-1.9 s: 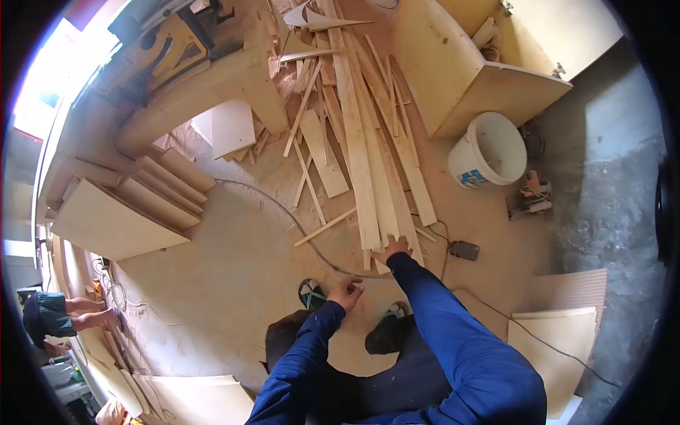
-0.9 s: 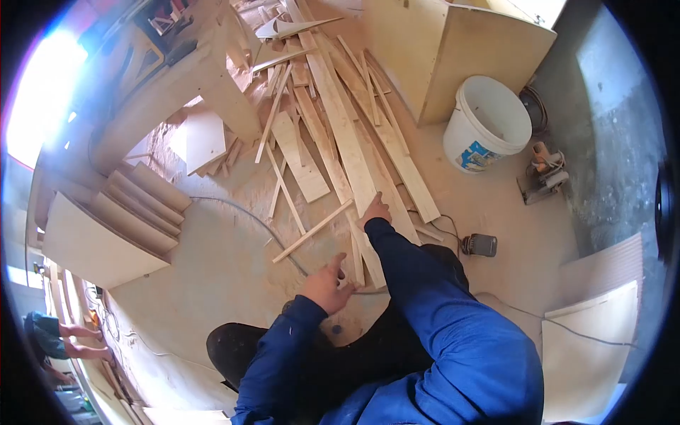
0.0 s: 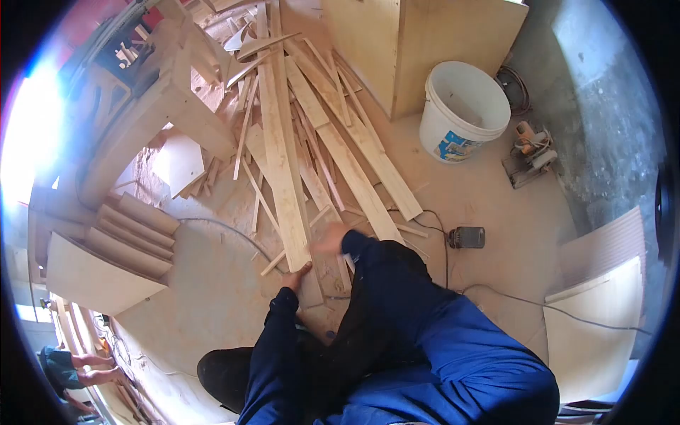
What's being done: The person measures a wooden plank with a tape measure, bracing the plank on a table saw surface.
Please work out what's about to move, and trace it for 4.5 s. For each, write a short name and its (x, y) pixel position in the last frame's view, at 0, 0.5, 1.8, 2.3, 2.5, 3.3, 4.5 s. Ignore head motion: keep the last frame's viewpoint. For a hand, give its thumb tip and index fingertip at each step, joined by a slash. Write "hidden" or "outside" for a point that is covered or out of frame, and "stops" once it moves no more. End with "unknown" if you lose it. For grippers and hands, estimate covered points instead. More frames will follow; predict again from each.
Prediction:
long pale wooden planks: (279, 154) (283, 160) (277, 168) (272, 171) (265, 167) hidden hidden
pale wooden planks: (370, 149) (365, 142) (343, 154) (344, 146) (344, 141) (344, 25) (306, 381)
left hand: (305, 262)/(301, 268) (317, 271)/(300, 273) (308, 282)/(295, 280) (308, 278)/(302, 278) (314, 278)/(303, 276) (194, 411)/outside unknown
right hand: (311, 252)/(320, 238) (400, 216)/(414, 200) (394, 243)/(405, 233) (394, 241)/(401, 231) (396, 238)/(403, 238) (586, 263)/(604, 202) unknown

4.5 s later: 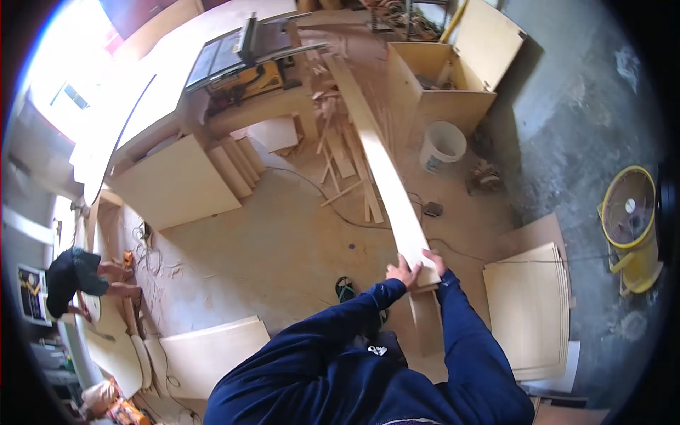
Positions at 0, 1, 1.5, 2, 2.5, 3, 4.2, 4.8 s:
long pale wooden planks: (382, 175) (403, 242) (406, 247) (418, 229) (355, 187) (229, 161) (166, 88) (178, 90)
pale wooden planks: (386, 175) (414, 238) (419, 243) (434, 225) (375, 184) (227, 152) (150, 78) (188, 66)
left hand: (421, 263)/(398, 255) (406, 281)/(411, 281) (406, 294)/(416, 292) (416, 289)/(431, 284) (369, 262)/(383, 255) (245, 196)/(250, 196) (177, 217)/(190, 223) (218, 229)/(216, 235)
right hand: (423, 250)/(411, 251) outside/(450, 418) outside/(454, 421) outside/(448, 412) (450, 393)/(455, 373) (365, 337)/(379, 315) (176, 104)/(191, 106) (343, 252)/(347, 259)

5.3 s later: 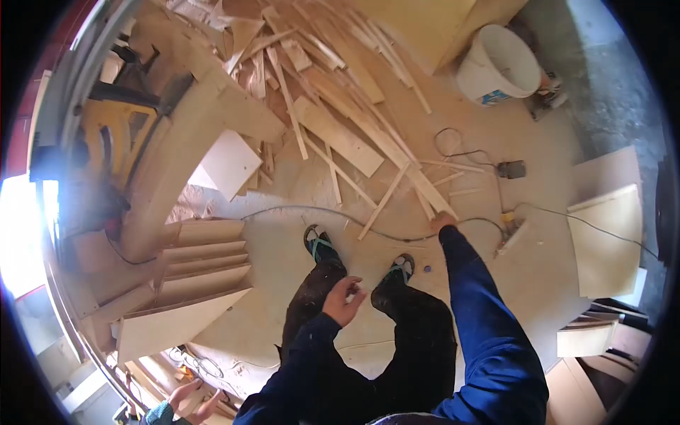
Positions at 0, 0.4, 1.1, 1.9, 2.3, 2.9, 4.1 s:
long narrow wooden plank: (382, 143) (375, 135) (401, 144) (474, 256) (470, 207) (115, 219) (79, 352)
left hand: (360, 292)/(354, 282) (367, 279)/(358, 266) (378, 273)/(376, 273) (510, 311)/(495, 287) (513, 344)/(486, 324) (64, 368)/(64, 323) (155, 418)/(159, 407)
right hand: (432, 220)/(438, 215) (419, 196)/(430, 177) (501, 319)/(497, 317) (500, 413)/(510, 405) (478, 423)/(490, 416) outside (384, 344)/(385, 339)

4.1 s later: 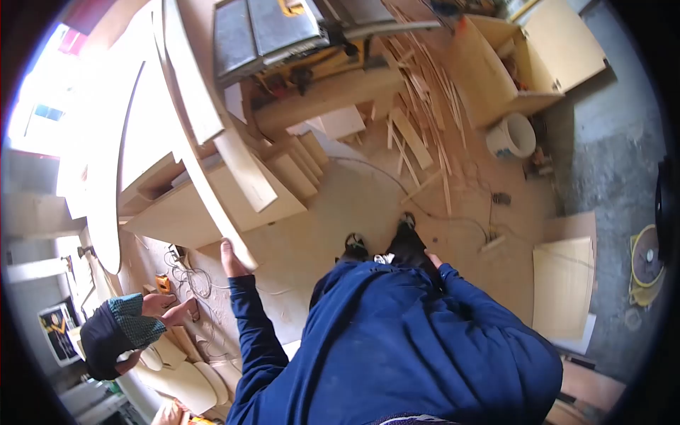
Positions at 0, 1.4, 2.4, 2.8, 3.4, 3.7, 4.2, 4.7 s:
long narrow wooden plank: (184, 143) (183, 61) stops
wide plywood plank: hidden hidden hidden hidden (402, 73) (420, 59) (433, 45) (432, 60)
thin wooden strip: hidden hidden (399, 105) (412, 97) (443, 78) (443, 78) hidden hidden
left hand: (227, 240)/(234, 235) (404, 141)/(396, 141) (409, 126)/(404, 130) (420, 113)/(412, 123) (429, 99)/(419, 88) (451, 93)/(437, 80) (467, 82)/(450, 78) (454, 111)/(454, 113)
right hand: (421, 247)/(417, 252) (459, 142)/(458, 144) (451, 115)/(448, 117) (453, 115)/(448, 117) (450, 109)/(448, 112) (457, 97)/(446, 101) (471, 96)/(463, 93) (466, 108)/(462, 106)

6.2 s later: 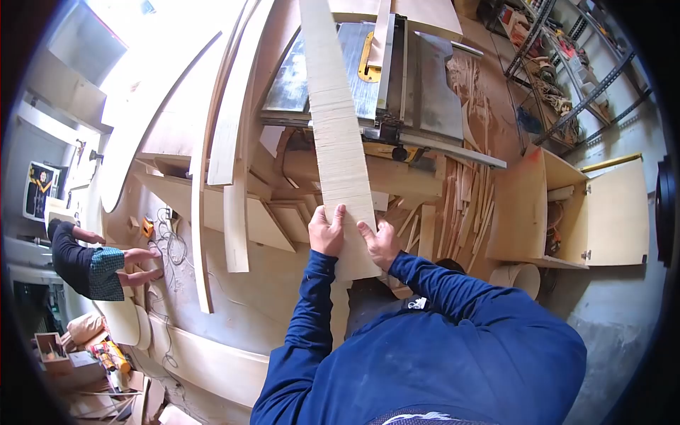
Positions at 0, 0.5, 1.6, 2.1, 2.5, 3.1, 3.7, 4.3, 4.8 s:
wide plywood plank: (335, 127) (300, 147) (295, 137) (296, 128) stops
bunch of short wooden boards: (462, 176) (462, 176) (462, 176) (462, 176) (462, 176) (462, 176) (462, 180) (464, 201) (453, 204)
left hand: (343, 207)/(339, 209) (300, 198)/(303, 202) (333, 239)/(299, 202) (386, 291)/(385, 271) (394, 295)/(386, 289) (446, 233)/(442, 230) (467, 201)/(458, 191) (466, 236)/(455, 226) (454, 240)/(449, 234)
right hand: (361, 225)/(364, 220) (330, 242)/(334, 242) (403, 345)/(403, 346) (411, 333)/(412, 333) (489, 287)/(501, 282) (537, 233)/(545, 233) stops

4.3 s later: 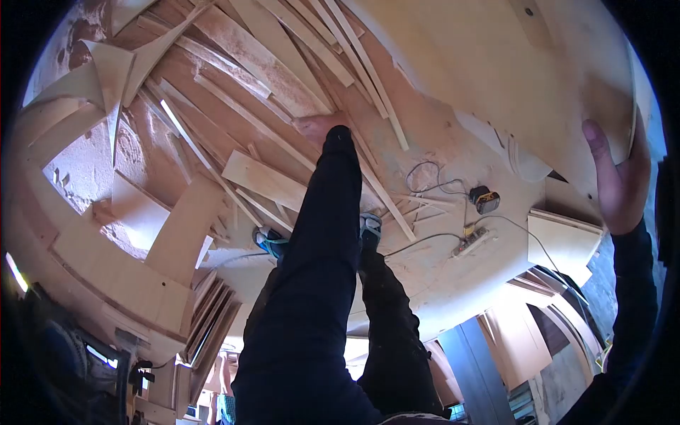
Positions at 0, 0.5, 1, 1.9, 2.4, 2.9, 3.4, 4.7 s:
bunch of short wooden boards: (266, 66) (240, 143) (236, 171) (246, 149) (256, 141) outside outside outside
left hand: (342, 113)/(302, 123) (317, 203)/(301, 184) (311, 210)/(284, 215) (300, 181)/(273, 197) (301, 183)/(277, 186) (361, 424)/(326, 401) outside outside
right hand: (593, 127)/(607, 93) (592, 123)/(609, 91) (591, 117)/(608, 88) (590, 115)/(609, 77) (588, 117)/(609, 78) (458, 401)/(457, 371) outside outside

